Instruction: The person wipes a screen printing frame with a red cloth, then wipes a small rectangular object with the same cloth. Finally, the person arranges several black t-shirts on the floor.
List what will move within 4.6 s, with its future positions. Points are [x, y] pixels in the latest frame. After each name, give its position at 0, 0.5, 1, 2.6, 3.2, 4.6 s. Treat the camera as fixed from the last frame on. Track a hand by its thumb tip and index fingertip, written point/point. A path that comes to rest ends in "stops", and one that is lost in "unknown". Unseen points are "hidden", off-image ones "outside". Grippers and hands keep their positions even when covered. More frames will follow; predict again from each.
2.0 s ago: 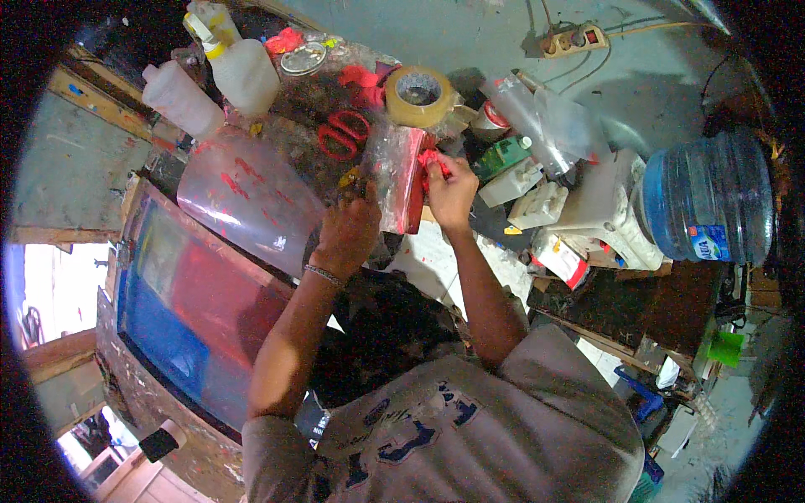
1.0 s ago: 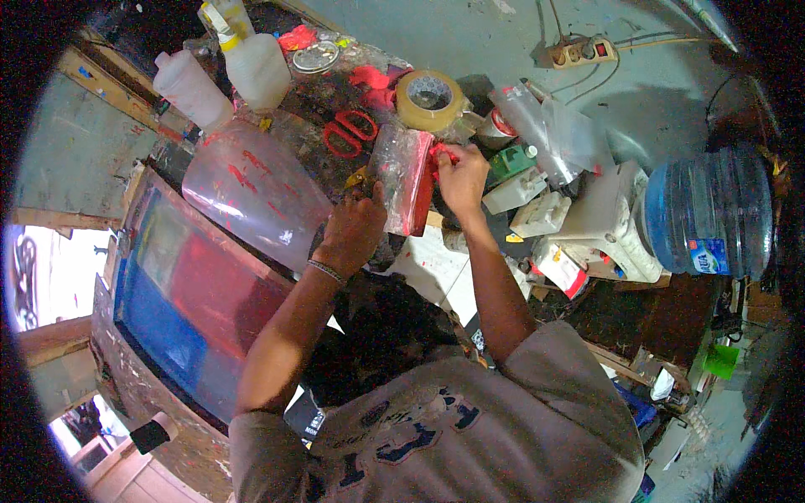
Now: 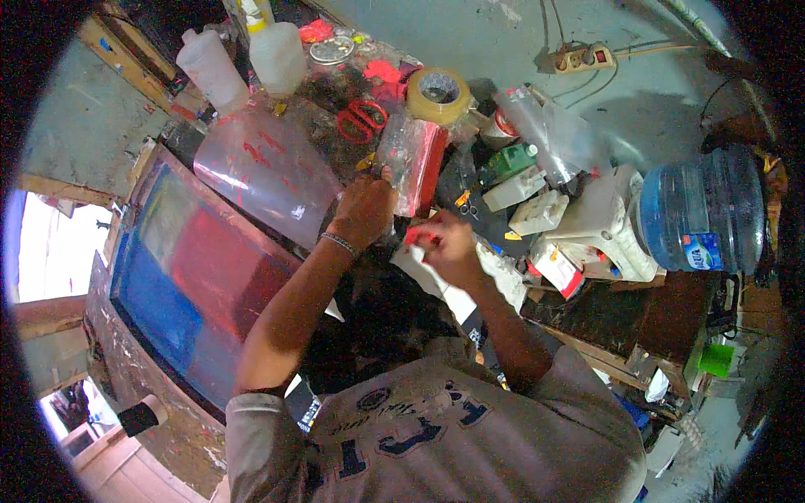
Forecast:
ink-stained squeegee with red blade: [410, 165] [402, 162] [407, 164] [416, 166] [415, 163] [394, 178]
red wiping cloth: [425, 238] [418, 137] [460, 166] [434, 189] [436, 179] [503, 228]
left hand: [386, 196]/[383, 172] [386, 195]/[381, 183] [385, 197]/[383, 182] [387, 201]/[384, 179] [385, 202]/[383, 174] [398, 121]/[394, 119]
right hand: [427, 222]/[420, 213] [420, 161]/[416, 144] [471, 170]/[466, 161] [432, 195]/[430, 181] [431, 189]/[429, 171] [504, 225]/[500, 220]

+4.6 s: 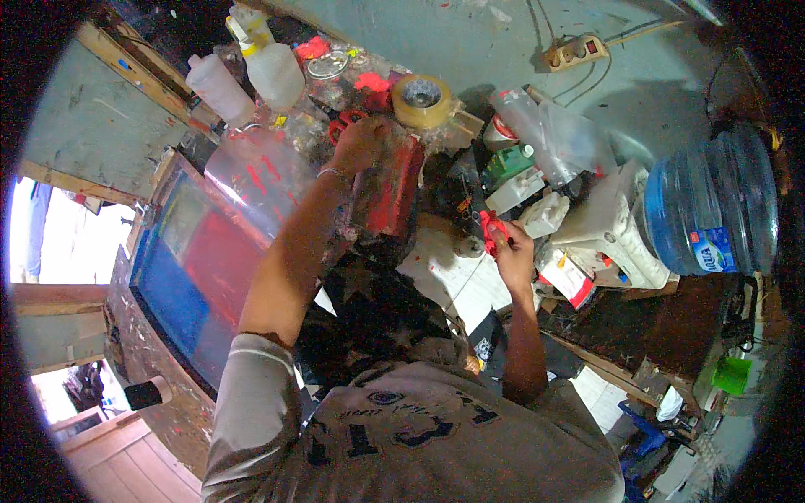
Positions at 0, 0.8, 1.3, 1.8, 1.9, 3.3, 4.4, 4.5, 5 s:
ink-stained squeegee with red blade: [386, 184] [393, 179] [394, 177] [398, 173] [399, 172] [401, 178] [402, 172] stops
red wiping cloth: [492, 230] [425, 143] [416, 223] [405, 137] [406, 135] [411, 135] [398, 190] [400, 201] [422, 195]
left hand: [387, 129]/[386, 127] [393, 185]/[378, 166] [382, 169]/[378, 159] [396, 185]/[387, 164] [398, 189]/[390, 165] [389, 198]/[383, 167] [385, 194]/[385, 164] stops
right hand: [492, 227]/[489, 222] [423, 159]/[420, 140] [421, 230]/[410, 217] [408, 140]/[406, 129] [409, 136]/[407, 125] [421, 131]/[410, 118] [416, 212]/[400, 202] [418, 222]/[401, 214] [425, 182]/[414, 177]

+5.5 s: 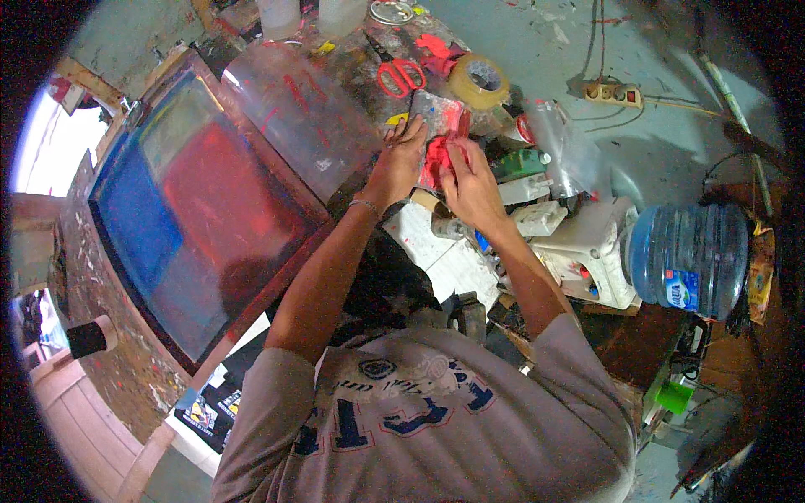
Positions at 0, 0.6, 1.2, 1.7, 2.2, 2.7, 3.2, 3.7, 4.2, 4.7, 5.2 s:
ink-stained squeegee with red blade: [436, 138] [437, 137] [437, 146] [437, 138] [434, 146] [436, 141] [431, 142] [446, 139] [123, 167] [107, 291] [139, 297]
red wiping cloth: [439, 157] [432, 173] [439, 127] [425, 176] [442, 127] [438, 210] [486, 229] [504, 230] [484, 192] [460, 145] [84, 207]
left hand: [416, 152]/[424, 126] [414, 154]/[423, 124] [412, 149]/[422, 123] [410, 149]/[420, 123] [412, 150]/[423, 126] [409, 148]/[419, 123] [417, 138]/[404, 115] [436, 138]/[426, 125] [116, 206]/[113, 186] [104, 324]/[98, 301] [122, 325]/[115, 295]
right hand: [441, 169]/[449, 148] [441, 192]/[434, 165] [450, 140]/[448, 120] [438, 189]/[431, 173] [455, 141]/[452, 119] [450, 215]/[444, 194] [485, 237]/[490, 223] [501, 234]/[506, 222] [484, 198]/[486, 177] [465, 156]/[463, 121] [93, 227]/[77, 195]

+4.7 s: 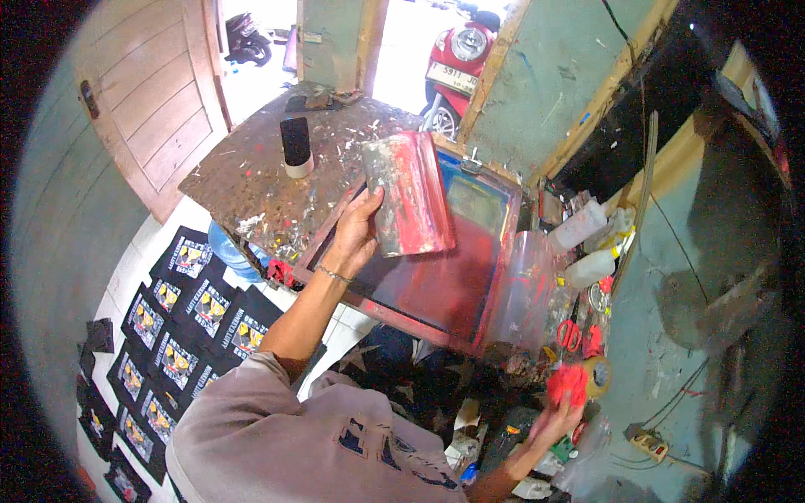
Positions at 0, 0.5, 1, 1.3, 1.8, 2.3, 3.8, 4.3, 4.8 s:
ink-stained squeegee with red blade: [407, 194] [417, 227] [410, 227] [407, 221] [414, 222] [408, 227] [379, 87] [377, 120] [390, 115]
red wiping cloth: [567, 384] [485, 183] [431, 250] [423, 293] [455, 211] [428, 296] [571, 364] [566, 337] [563, 301]
left hand: [381, 188]/[393, 181] [397, 212]/[406, 202] [387, 210]/[398, 207] [382, 202]/[392, 202] [397, 210]/[403, 211] [385, 204]/[395, 209] [366, 100]/[370, 87] [359, 127]/[371, 123] [359, 155]/[357, 154]
right hand: [566, 389]/[578, 376] [477, 194]/[488, 174] [434, 270]/[440, 247] [425, 308]/[431, 286] [452, 229]/[462, 210] [432, 308]/[428, 288] [564, 376]/[577, 368] [561, 348]/[571, 337] [558, 305]/[574, 297]

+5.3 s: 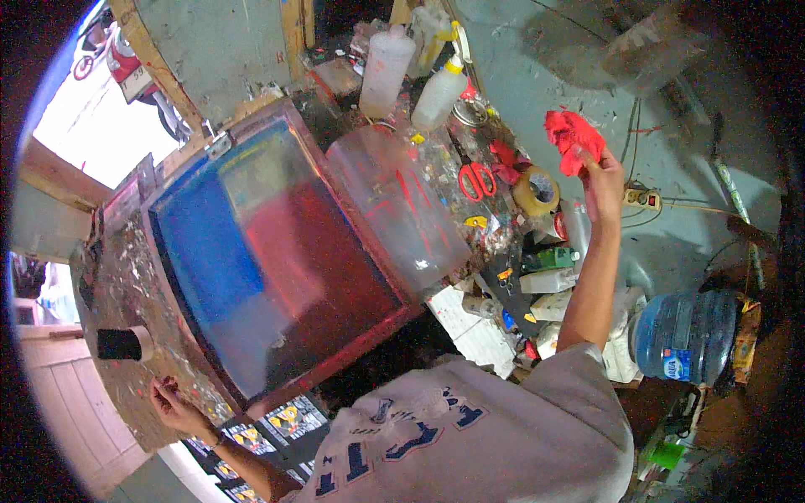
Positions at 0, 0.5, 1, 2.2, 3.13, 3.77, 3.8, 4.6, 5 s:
red wiping cloth: [574, 138] [504, 172] [506, 172] [233, 387] [227, 340] [235, 355] stops
small crumpled red rag: [506, 161] [498, 147] [503, 161] [227, 384] [219, 332] hidden hidden hidden hidden
left hand: [158, 385]/[157, 377] [174, 430]/[173, 425] [191, 433]/[191, 426] [394, 426]/[387, 433] [412, 412]/[408, 419] [418, 412]/[417, 417] [415, 412]/[414, 416] [379, 440]/[378, 442] [337, 451]/[330, 450]
right hand: [573, 147]/[574, 133] [512, 176]/[502, 155] [510, 174]/[498, 164] [245, 395]/[236, 388] [219, 335]/[217, 322] [225, 379]/[228, 385] [225, 388]/[227, 394] [339, 373]/[307, 358] [399, 337]/[363, 318]

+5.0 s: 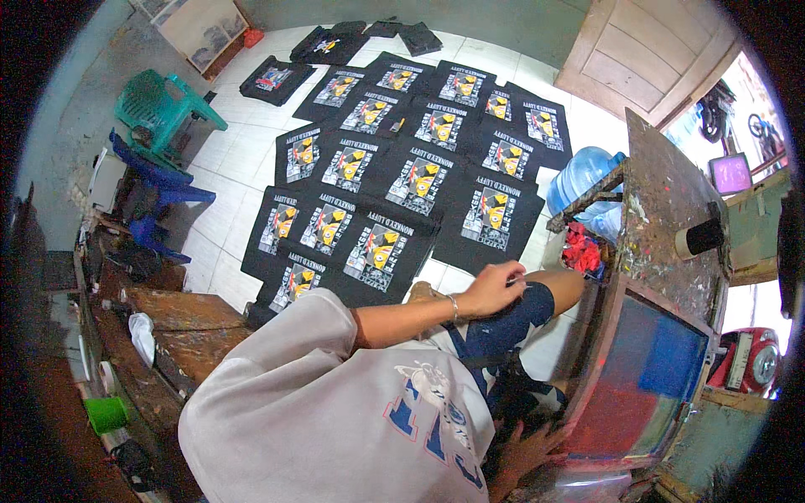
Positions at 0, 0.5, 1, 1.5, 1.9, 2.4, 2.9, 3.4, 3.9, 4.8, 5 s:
metal screw clamp: [691, 416] [691, 416] [691, 416] [673, 419] [672, 419] [672, 415] [676, 412] [675, 414] [675, 415] [715, 291] [715, 291]
left hand: [521, 283]/[521, 272] [584, 342]/[577, 351] [577, 353]/[566, 356] [561, 367]/[543, 372] [549, 363]/[522, 372] [551, 357]/[532, 361] [551, 348]/[530, 360] [542, 359]/[521, 365] [552, 364]/[526, 372] [534, 369]/[520, 363] [550, 352]/[533, 350]
right hand: [527, 423]/[568, 420] [536, 431]/[565, 428] [692, 408]/[691, 412] [678, 413]/[675, 419] [672, 422]/[665, 426] [674, 415]/[669, 415] [674, 409]/[670, 413] [676, 413]/[666, 422] [678, 420]/[667, 422] [705, 288]/[699, 298] [709, 350]/[705, 355]

